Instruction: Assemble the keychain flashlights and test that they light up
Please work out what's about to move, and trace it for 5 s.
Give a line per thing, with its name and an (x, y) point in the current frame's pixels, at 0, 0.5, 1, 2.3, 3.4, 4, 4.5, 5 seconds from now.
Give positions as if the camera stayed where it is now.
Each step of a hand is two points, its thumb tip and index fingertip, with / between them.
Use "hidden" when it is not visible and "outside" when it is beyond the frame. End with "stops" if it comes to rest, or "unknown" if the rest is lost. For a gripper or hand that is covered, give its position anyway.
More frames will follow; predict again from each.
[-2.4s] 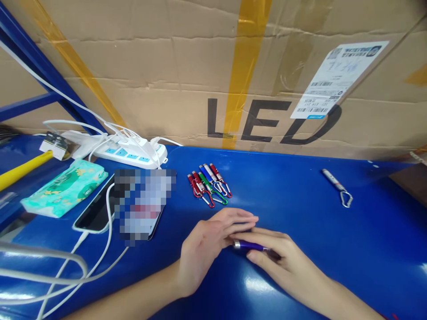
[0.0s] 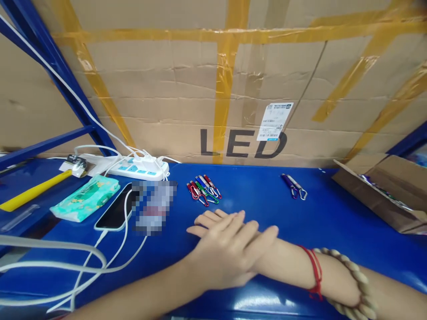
red keychain flashlight: (210, 184) (210, 184) (210, 184) (230, 225) (238, 233) (243, 237) (240, 235) (242, 233)

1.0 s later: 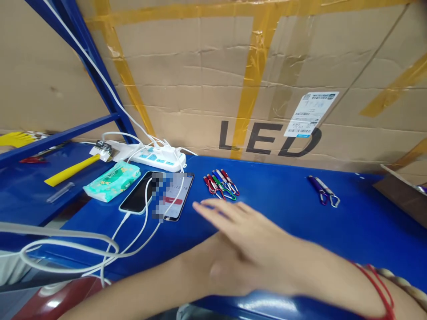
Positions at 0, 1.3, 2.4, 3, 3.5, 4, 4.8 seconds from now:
red keychain flashlight: (228, 180) (249, 223) (257, 233) (262, 238) (260, 236) (261, 234) (261, 243)
left hand: (307, 253)/(306, 223) (246, 203)/(240, 217) (244, 207)/(244, 213) (252, 218)/(242, 234) (255, 224)/(245, 234) (237, 201)/(239, 214) (240, 195)/(241, 204)
right hand: (206, 258)/(196, 204) (246, 217)/(245, 227) (245, 228)/(245, 241) (247, 231)/(251, 246) (248, 234)/(253, 246) (250, 230)/(251, 241) (249, 242)/(252, 245)

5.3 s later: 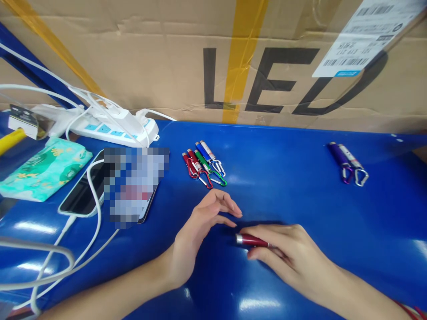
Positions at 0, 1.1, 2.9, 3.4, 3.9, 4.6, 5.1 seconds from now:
left hand: (222, 201)/(234, 212) (226, 200)/(236, 211) (288, 273)/(321, 284) (311, 308)/(321, 287) outside/(327, 285) outside/(307, 278) outside/(303, 284)
right hand: (246, 248)/(241, 246) (253, 252)/(255, 254) (252, 247)/(256, 264) (250, 245)/(255, 257) (263, 238)/(261, 263) (264, 239)/(264, 265) (255, 238)/(256, 258)

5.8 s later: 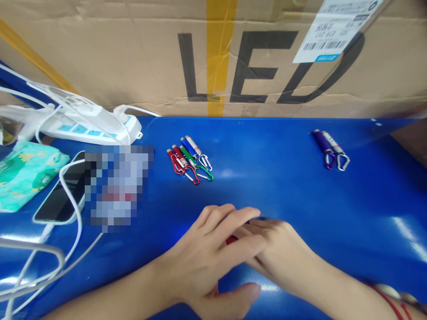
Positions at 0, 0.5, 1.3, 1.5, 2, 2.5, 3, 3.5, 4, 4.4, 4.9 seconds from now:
red keychain flashlight: (232, 240) (230, 241) (237, 235) (238, 234) (238, 230) (237, 230) (238, 232) (239, 237) (238, 232) (235, 235) (239, 235)
left hand: (253, 284)/(264, 248) (236, 242)/(253, 230) (215, 202)/(222, 205) (218, 206)/(227, 210) stops
right hand: (233, 243)/(230, 236) (230, 247)/(234, 241) (227, 242)/(225, 239) (228, 240)/(225, 238) (231, 230)/(225, 229) (230, 235)/(225, 232) (228, 239)/(228, 236) (225, 249)/(236, 245) (228, 244)/(231, 241) (235, 235)/(226, 237) (230, 243)/(228, 238)

